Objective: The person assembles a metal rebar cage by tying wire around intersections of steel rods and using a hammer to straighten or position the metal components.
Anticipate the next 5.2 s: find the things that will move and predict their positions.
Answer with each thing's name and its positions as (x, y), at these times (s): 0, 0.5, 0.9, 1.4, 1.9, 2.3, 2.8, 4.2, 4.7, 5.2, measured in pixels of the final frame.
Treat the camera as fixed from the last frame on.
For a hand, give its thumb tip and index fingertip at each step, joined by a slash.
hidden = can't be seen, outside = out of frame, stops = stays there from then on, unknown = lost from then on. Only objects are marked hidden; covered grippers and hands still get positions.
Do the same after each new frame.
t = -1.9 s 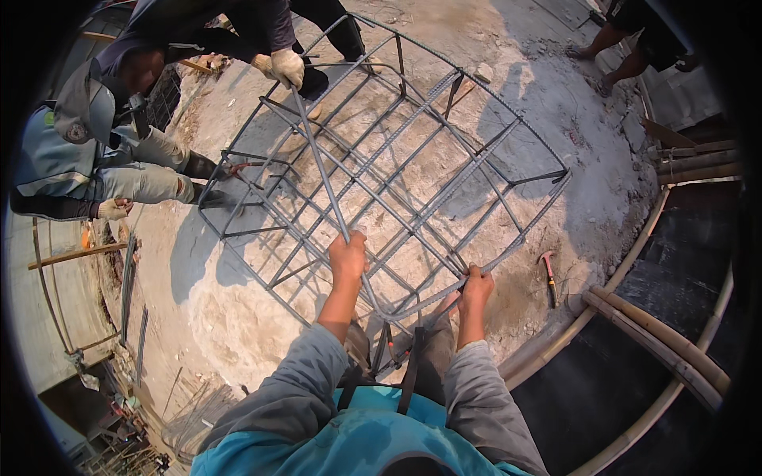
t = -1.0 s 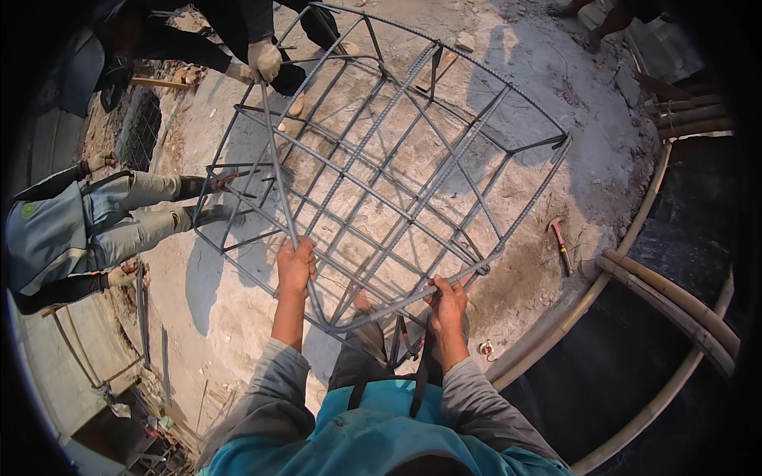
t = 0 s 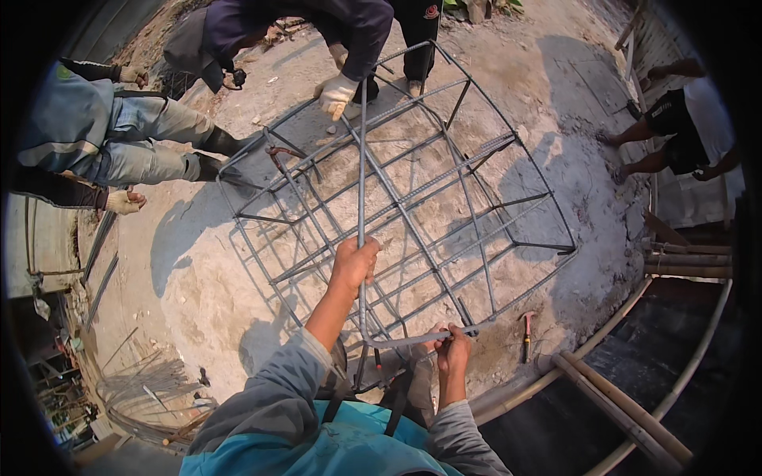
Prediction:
red claw hammer: (527, 334) (527, 334) (527, 334) (527, 334) (527, 334) (527, 334) (526, 332) (572, 326) (598, 346) (559, 342)
bent steel rebar rod: (362, 208) (363, 217) (423, 204) (489, 212) (478, 192) (480, 210) (492, 215) (498, 187) (496, 195) (495, 199)
left hand: (376, 244)/(376, 249) (381, 252)/(380, 257) (457, 233)/(454, 239) (513, 228)/(509, 236) (518, 233)/(507, 237) (508, 203)/(477, 183) (532, 194)/(531, 173) (548, 215)/(551, 189) (545, 220)/(549, 194) (541, 227)/(548, 202)
right hand: (453, 323)/(449, 329) (455, 326)/(451, 331) (490, 321)/(484, 326) (553, 305)/(544, 307) (542, 291)/(539, 289) (527, 298)/(529, 293) (519, 353)/(530, 349) (555, 360)/(566, 354) (570, 365)/(558, 365) (550, 366)/(539, 365)

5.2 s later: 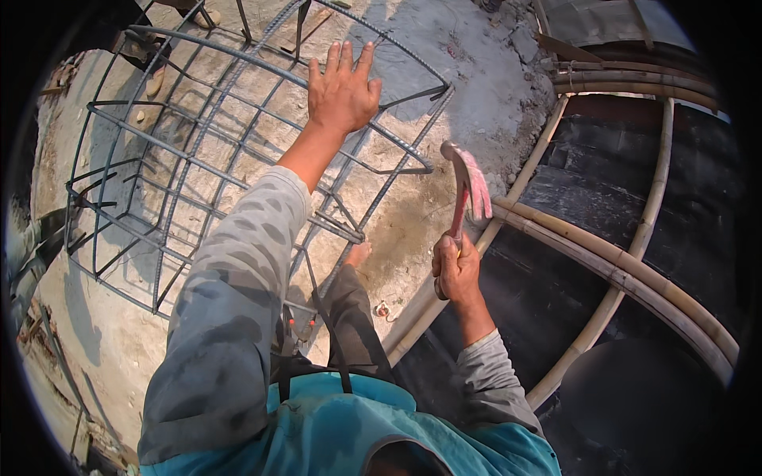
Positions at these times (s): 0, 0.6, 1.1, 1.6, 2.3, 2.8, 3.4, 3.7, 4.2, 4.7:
red claw hammer: (460, 214) (557, 254) (442, 218) (472, 211) (453, 219) (555, 232) (436, 224) (519, 276) (444, 218) (492, 216)
bent steel rebar rod: (289, 77) (294, 78) (290, 84) (285, 88) (289, 87) (288, 95) (288, 88) (294, 89) (288, 99) (284, 92)
left hand: (371, 77)/(365, 43) (368, 78)/(364, 44) (366, 89)/(367, 53) (361, 92)/(363, 57) (361, 92)/(367, 56) (355, 101)/(360, 66) (358, 106)/(367, 70) (357, 98)/(367, 63) (356, 105)/(366, 68) (351, 101)/(362, 66)
right hand: (460, 252)/(448, 251) (491, 249)/(466, 247) (458, 246)/(442, 253) (472, 234)/(454, 249) (452, 229)/(438, 248) (508, 245)/(477, 242) (424, 241)/(420, 256) (477, 265)/(462, 253) (430, 228)/(422, 246) (448, 239)/(438, 249)

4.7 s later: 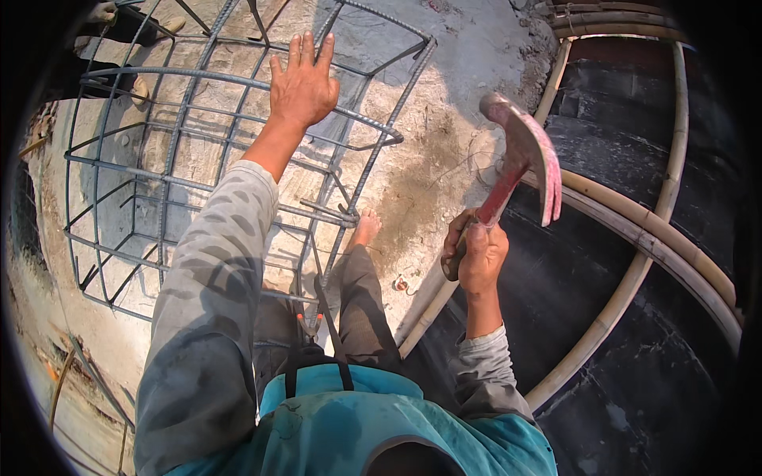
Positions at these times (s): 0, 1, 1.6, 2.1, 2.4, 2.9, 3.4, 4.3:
red claw hammer: (500, 194) (429, 199) (531, 202) (600, 294) (574, 228) (571, 281) (425, 200) (436, 202)
bent steel rebar rod: (250, 82) (264, 78) (252, 92) (261, 80) (257, 85) (265, 81) stops
left hand: (327, 76)/(332, 36) (337, 68)/(342, 28) (326, 92)/(335, 50) (334, 78)/(342, 36) (328, 81)/(337, 40) (336, 82)/(345, 42) (336, 89)/(346, 49) (332, 89)/(342, 50)
right hand: (451, 222)/(443, 232) (437, 213)/(430, 224) (484, 225)/(467, 230) (500, 231)/(476, 221) (504, 227)/(480, 220) (499, 213)/(472, 209) (433, 208)/(426, 220) (424, 211)/(423, 223)

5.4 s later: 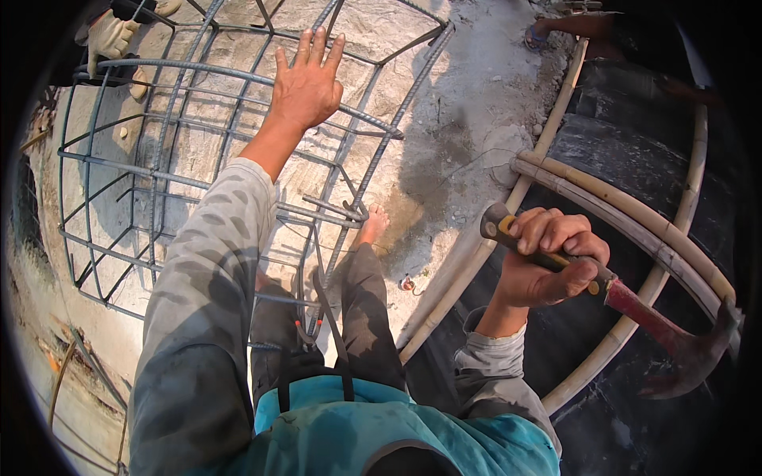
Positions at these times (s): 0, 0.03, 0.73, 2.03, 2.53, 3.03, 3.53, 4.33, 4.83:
red claw hammer: (625, 301) (610, 320) (562, 225) (577, 281) (423, 191) (426, 191) (415, 216) (389, 195) (403, 205)
right hand: (546, 237)/(537, 221) (506, 222)/(501, 215) (456, 201)/(462, 208) (471, 195)/(474, 205) (419, 211)/(424, 212) (421, 215)/(426, 218) (426, 240)/(433, 229) (416, 210)/(435, 195) (429, 200)/(442, 186)

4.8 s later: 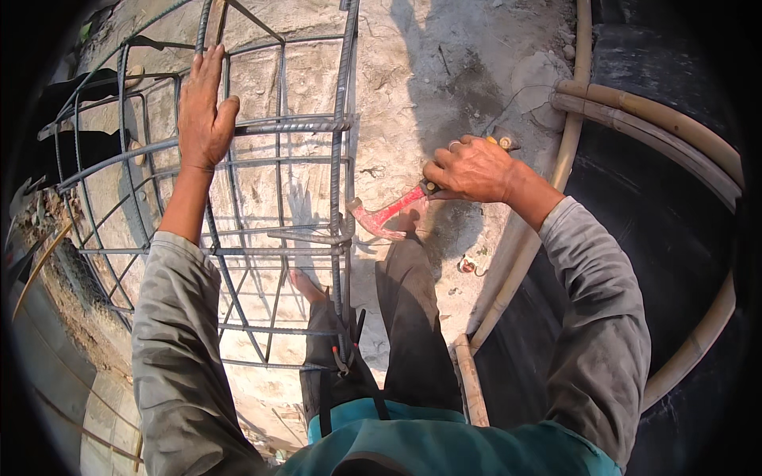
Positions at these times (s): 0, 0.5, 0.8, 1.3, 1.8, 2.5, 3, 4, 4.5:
red claw hammer: (407, 201) (443, 78) (422, 221) (405, 198) (408, 160) (411, 267) (418, 135) (475, 81) (523, 59)
bent steel rebar rod: (196, 137) (170, 140) (164, 140) (173, 141) stops
left hand: (236, 97)/(226, 43) (237, 101)/(222, 52) (245, 98)/(235, 48) (249, 101)/(249, 56) (241, 98)/(237, 58) (222, 285)/(191, 277) (246, 290)/(212, 276) (287, 92)/(295, 107) (381, 212)/(350, 239)
right hand: (439, 186)/(454, 162) (461, 116)/(482, 106) (455, 197)/(466, 163) (437, 219)/(459, 187) (436, 214)/(458, 180) (426, 244)/(450, 206) (438, 187)/(469, 155) (482, 107)/(492, 126) (531, 99)/(549, 101)

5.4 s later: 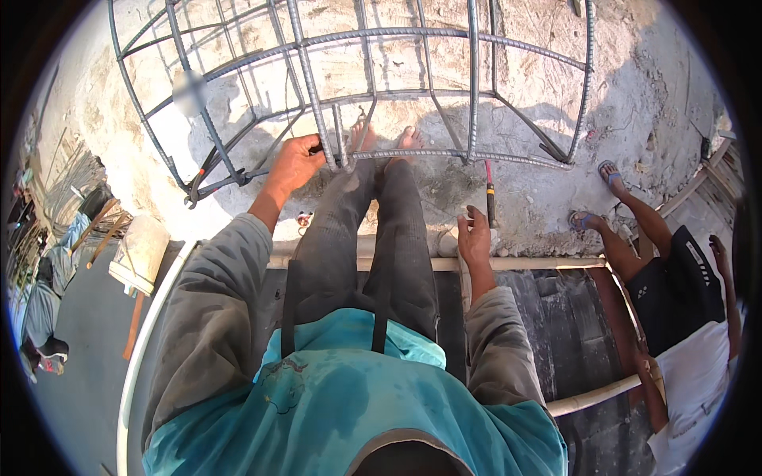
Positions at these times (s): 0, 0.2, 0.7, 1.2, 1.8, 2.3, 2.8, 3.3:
thin tie wire: hidden hidden (372, 165) (379, 187) (370, 175) (359, 138) (400, 148) (452, 122)
left hand: (328, 152)/(331, 146) (332, 139)/(326, 144) (324, 147)/(321, 140) (367, 198)/(355, 175) (353, 185)/(357, 186) (349, 138)/(348, 140) (358, 139)/(319, 119) (347, 134)/(333, 123)
right hand: (460, 217)/(470, 207) (383, 184)/(381, 177) (363, 159)/(363, 158) (389, 167)/(388, 172) (388, 162)/(385, 168) (366, 148)/(368, 129) (417, 153)/(418, 149) (469, 143)/(462, 130)

